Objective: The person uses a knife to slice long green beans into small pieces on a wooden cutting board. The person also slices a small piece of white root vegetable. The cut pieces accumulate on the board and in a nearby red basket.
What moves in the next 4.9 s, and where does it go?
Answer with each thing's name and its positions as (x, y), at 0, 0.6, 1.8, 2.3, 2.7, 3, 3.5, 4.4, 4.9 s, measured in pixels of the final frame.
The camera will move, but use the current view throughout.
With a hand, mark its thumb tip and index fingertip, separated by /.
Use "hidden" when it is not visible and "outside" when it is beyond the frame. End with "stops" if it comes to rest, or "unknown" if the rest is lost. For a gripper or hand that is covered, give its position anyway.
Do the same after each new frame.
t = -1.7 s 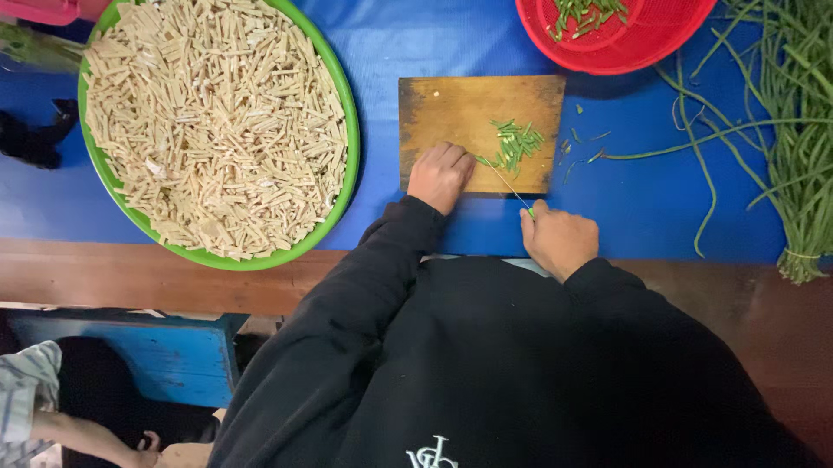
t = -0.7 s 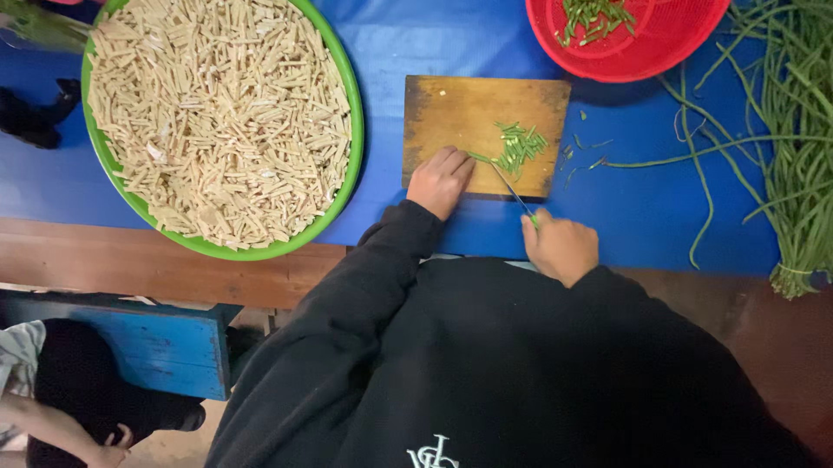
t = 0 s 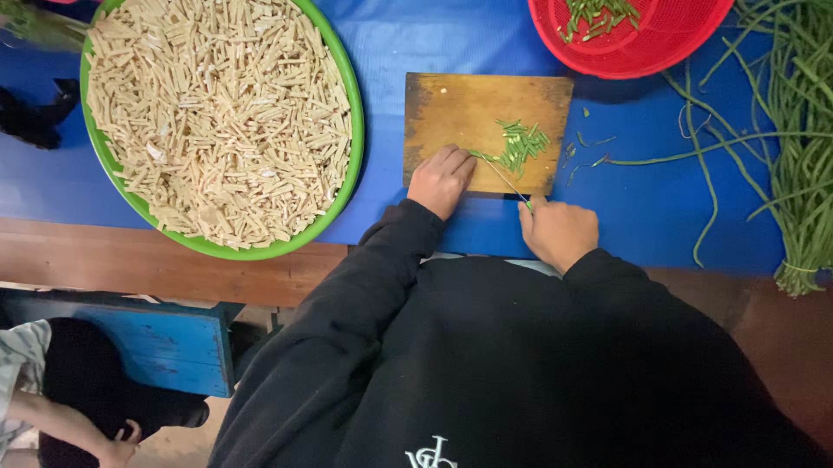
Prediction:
small knife with green handle: (513, 187) (503, 182) (530, 197) (521, 189) (522, 190) (520, 187) (513, 174) (526, 189) (522, 194)
long green bean: (478, 155) (475, 156) (451, 155) (492, 154) (491, 153) (494, 153) (494, 151) (486, 154) (426, 149)
left hand: (469, 172)/(472, 158) (466, 174)/(470, 159) (443, 170)/(438, 163) (477, 159)/(478, 156) (476, 163)/(480, 158) (489, 155)/(481, 156) (488, 152)/(484, 153) (465, 167)/(477, 157) (473, 168)/(478, 163)
right hand: (521, 206)/(539, 216) (516, 207)/(536, 215) (532, 223)/(544, 233) (530, 216)/(542, 220) (531, 216)/(545, 222) (529, 216)/(544, 222) (523, 198)/(535, 201) (535, 216)/(546, 220) (532, 220)/(545, 225)

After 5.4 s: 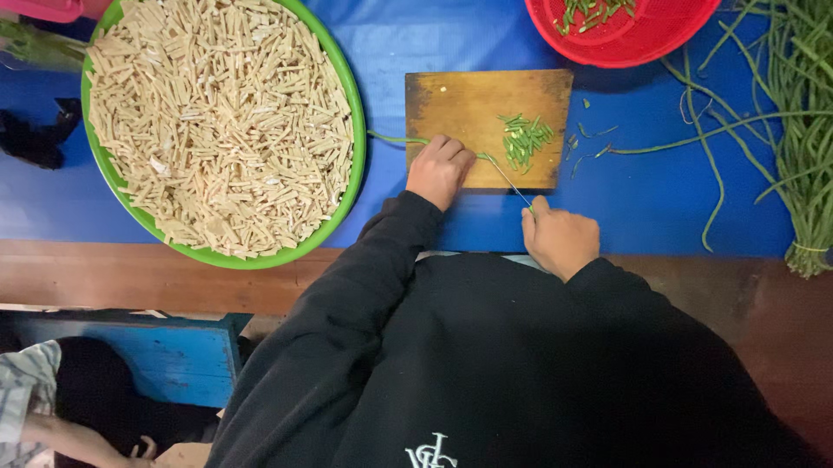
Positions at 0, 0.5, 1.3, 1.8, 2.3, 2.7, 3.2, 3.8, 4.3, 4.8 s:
small knife with green handle: (514, 187) (505, 179) (514, 185) (514, 192) (511, 191) (497, 180) (509, 194) (518, 194) (521, 186) (517, 196)
long green bean: (422, 142) (419, 143) (420, 130) (425, 130) (420, 132) (416, 132) (412, 134) (407, 134) (428, 124) (432, 125)
left hand: (471, 162)/(470, 160) (470, 162)/(469, 159) (463, 176)/(475, 165) (457, 176)/(472, 163) (455, 179)/(469, 164) (458, 176)/(467, 165) (449, 174)/(452, 167) (453, 159)/(452, 155) (472, 170)/(477, 165) (478, 166)/(476, 161)

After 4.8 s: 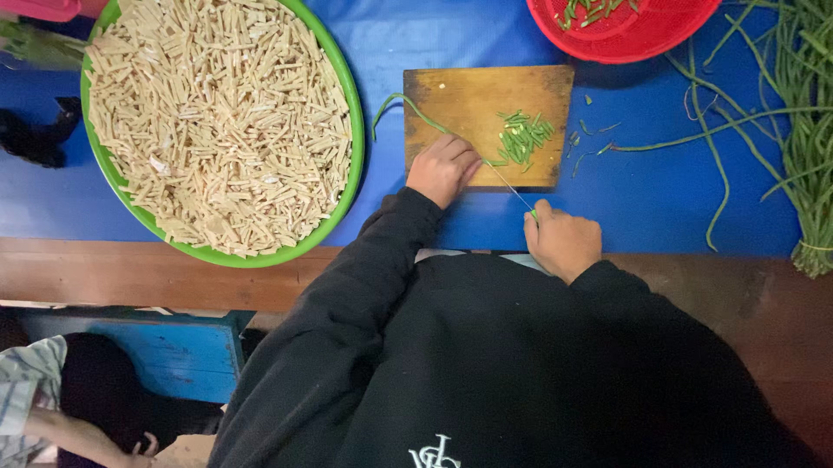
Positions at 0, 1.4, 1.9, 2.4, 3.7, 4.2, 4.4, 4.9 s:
small knife with green handle: (515, 192) (516, 184) (507, 190) (502, 189) (507, 190) (493, 178) (498, 181) (514, 184)
long green bean: (429, 122) (412, 118) (417, 119) (418, 120) (426, 126) (425, 126) (420, 125) (407, 125)
left hand: (476, 163)/(474, 158) (449, 158)/(455, 153) (460, 159)/(456, 156) (458, 159)/(456, 157) (470, 164)/(468, 161) (469, 164)/(467, 162) (468, 167)/(465, 163) (447, 166)/(453, 158)
right hand: (529, 217)/(543, 220) (527, 213)/(541, 215) (519, 213)/(534, 217) (515, 215)/(531, 218) (519, 214)/(535, 217) (507, 203)/(524, 206) (512, 209)/(529, 210) (522, 212)/(537, 215)

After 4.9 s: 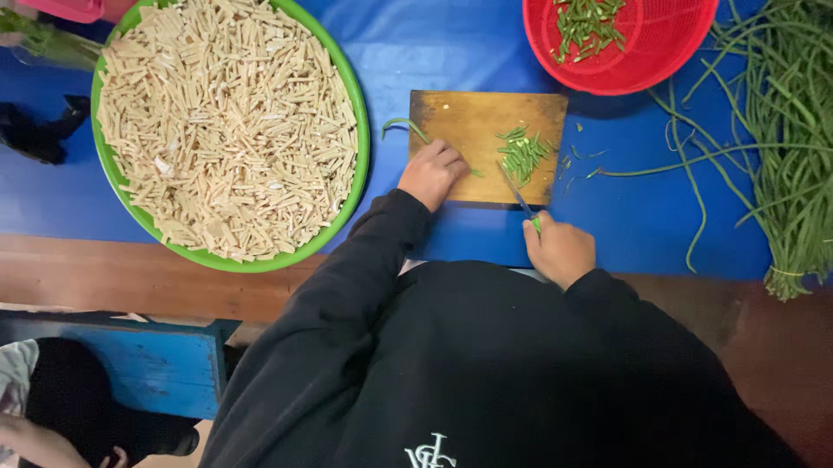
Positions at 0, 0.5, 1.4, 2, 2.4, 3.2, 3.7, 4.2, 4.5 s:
small knife with green handle: (519, 198) (507, 200) (504, 200) (515, 206) (516, 199) (513, 211) (501, 199) (515, 207) (520, 191)
long green bean: (422, 135) (427, 140) (437, 136) (433, 133) (448, 142) stops
left hand: (457, 176)/(463, 170) (467, 178)/(465, 173) (460, 178)/(463, 174) (462, 175)/(462, 168) (477, 191)/(478, 187) (475, 184)/(471, 180) stops

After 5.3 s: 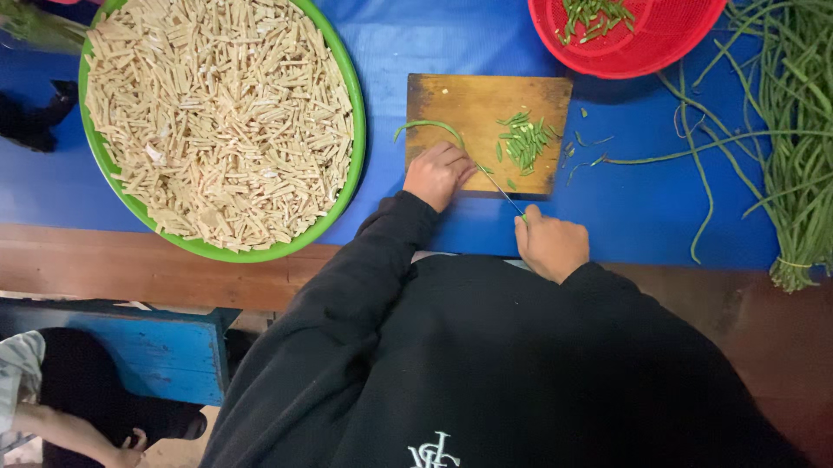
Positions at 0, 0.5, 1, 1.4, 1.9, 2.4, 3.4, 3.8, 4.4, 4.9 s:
small knife with green handle: (504, 194) (495, 183) (514, 178) (524, 182) (511, 184) (505, 185) (499, 179) (509, 190) (512, 181) (508, 187)
long green bean: (450, 129) (448, 129) (441, 128) (403, 129) (483, 166) (481, 160) (473, 153) (477, 158) (477, 152) (478, 148)
left hand: (471, 169)/(468, 167) (469, 170)/(469, 167) (465, 169)/(463, 162) (453, 160)/(457, 155) (464, 164)/(470, 162) (471, 158)/(468, 155) (473, 157)/(464, 160) (470, 158)/(462, 158) (485, 166)/(478, 163) (474, 155)/(470, 152)
right hand: (518, 221)/(532, 225) (507, 210)/(524, 213) (525, 205)/(541, 212) (527, 205)/(546, 215) (520, 210)/(534, 218) (517, 213)/(531, 219) (509, 204)/(525, 210) (524, 217)/(539, 223) (518, 207)/(532, 215) (516, 216)/(529, 221)

